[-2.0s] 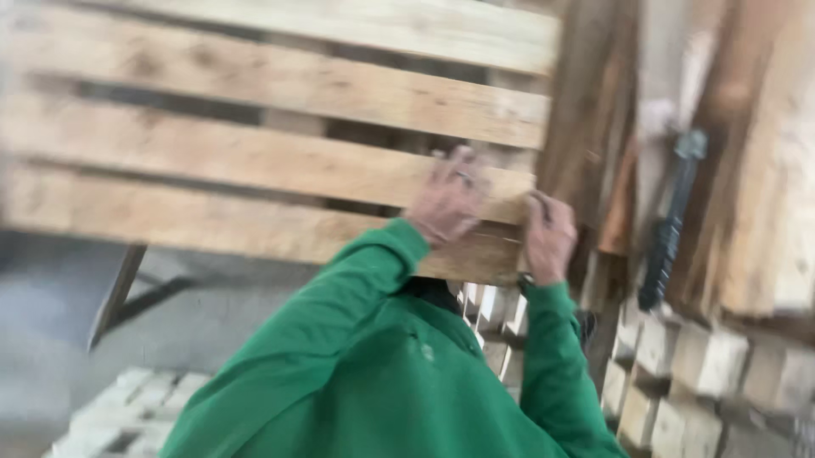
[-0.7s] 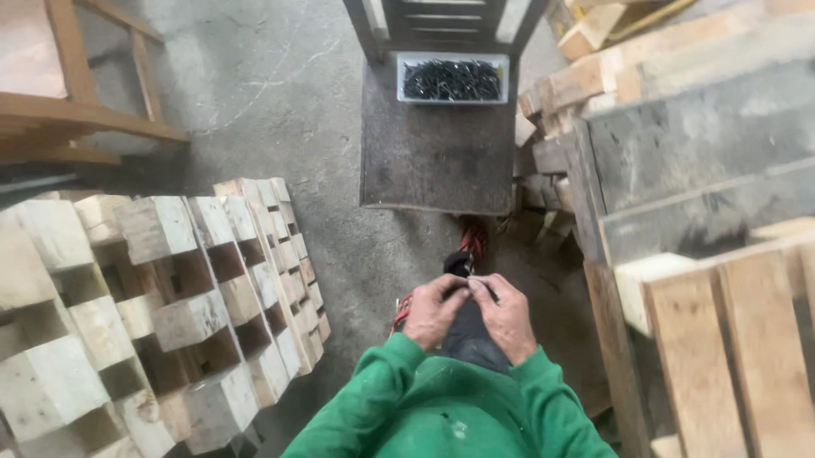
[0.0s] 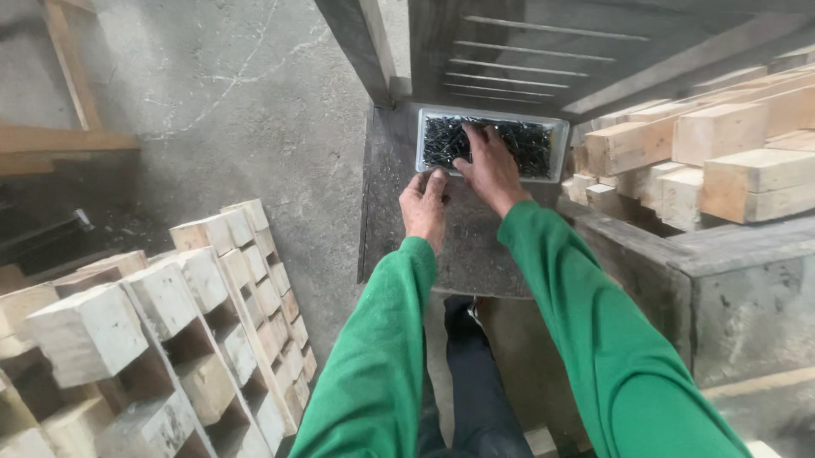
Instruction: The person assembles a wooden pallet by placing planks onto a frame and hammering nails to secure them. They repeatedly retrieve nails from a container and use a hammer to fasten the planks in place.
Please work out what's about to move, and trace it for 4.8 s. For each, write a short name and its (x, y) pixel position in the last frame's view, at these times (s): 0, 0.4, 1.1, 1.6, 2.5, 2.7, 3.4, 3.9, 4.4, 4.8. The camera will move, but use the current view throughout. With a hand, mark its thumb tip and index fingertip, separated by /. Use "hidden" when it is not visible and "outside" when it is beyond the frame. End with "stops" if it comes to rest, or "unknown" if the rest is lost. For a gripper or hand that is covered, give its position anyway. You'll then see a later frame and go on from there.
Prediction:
handful of dark nails: hidden hidden hidden (491, 148) (481, 149) (486, 152) (538, 199) (689, 318) (776, 381) (727, 390)
left hand: (439, 173)/(444, 172) (440, 167)/(443, 165) (500, 129)/(492, 134) (479, 118)/(486, 129) (458, 118)/(475, 133) (468, 123)/(484, 137) (525, 140)/(540, 167) (687, 268)/(706, 300) (797, 335)/(794, 378) (774, 355)/(777, 373)
right hand: (453, 162)/(465, 122) (466, 171)/(472, 149) (499, 165)/(498, 159) (524, 163)/(521, 149) (524, 170)/(523, 161) (522, 175)/(508, 181) (549, 222)/(550, 223) (740, 386)/(757, 377) (800, 445)/(807, 442) outside

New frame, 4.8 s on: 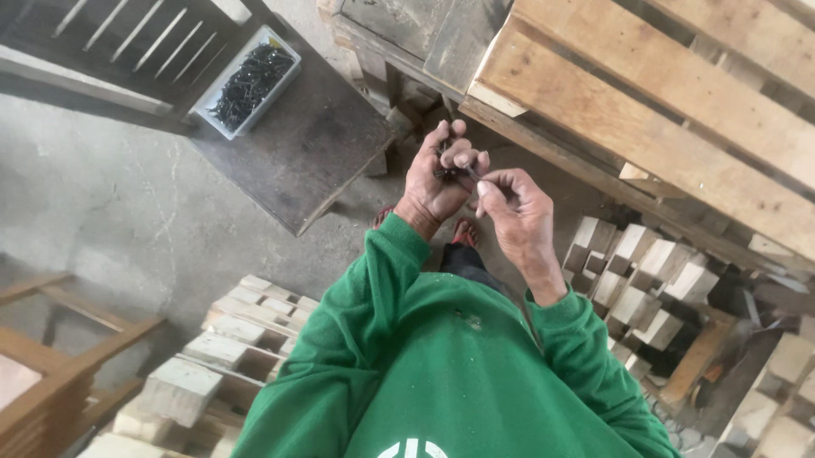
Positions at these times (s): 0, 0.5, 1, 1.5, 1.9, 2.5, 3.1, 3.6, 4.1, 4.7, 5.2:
handful of dark nails: (451, 163) (462, 182) (549, 225) (634, 267) outside outside outside outside outside outside outside
single steel nail: hidden hidden hidden (736, 248) outside outside outside outside outside outside outside
left hand: (442, 123)/(454, 130) (456, 147)/(475, 164) (561, 252)/(547, 254) (661, 239)/(658, 253) outside outside outside outside outside outside outside
right hand: (482, 189)/(480, 184) (478, 203)/(481, 203) (574, 239)/(570, 234) (724, 260)/(710, 258) outside outside outside outside outside outside outside

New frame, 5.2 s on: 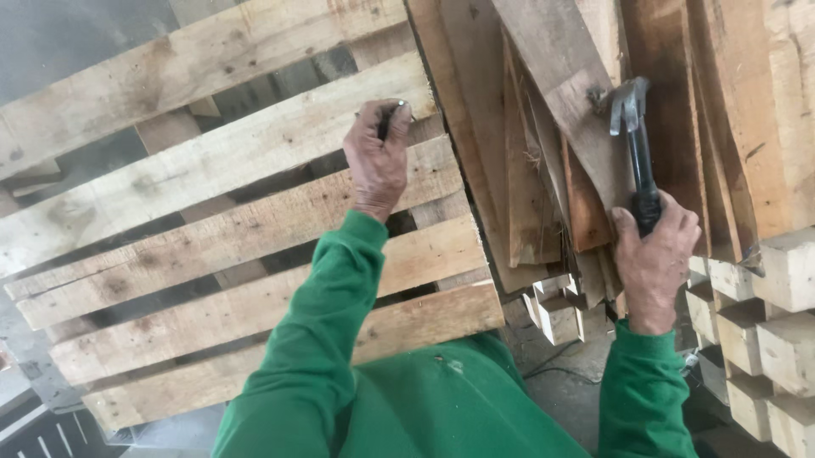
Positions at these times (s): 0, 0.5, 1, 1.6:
claw hammer with black handle: (639, 159) (656, 183) (525, 189) (505, 189)
handful of dark nails: (385, 123) (406, 123) (431, 127) (436, 137)
single steel nail: (399, 106) (423, 107) (453, 118) (457, 133)
left hand: (410, 110)/(404, 116) (425, 110)/(418, 105) (458, 122)/(456, 115) (456, 138)/(458, 130)
right hand: (620, 212)/(661, 195) (620, 252)/(620, 249) (513, 252)/(520, 246) (510, 252)/(524, 244)

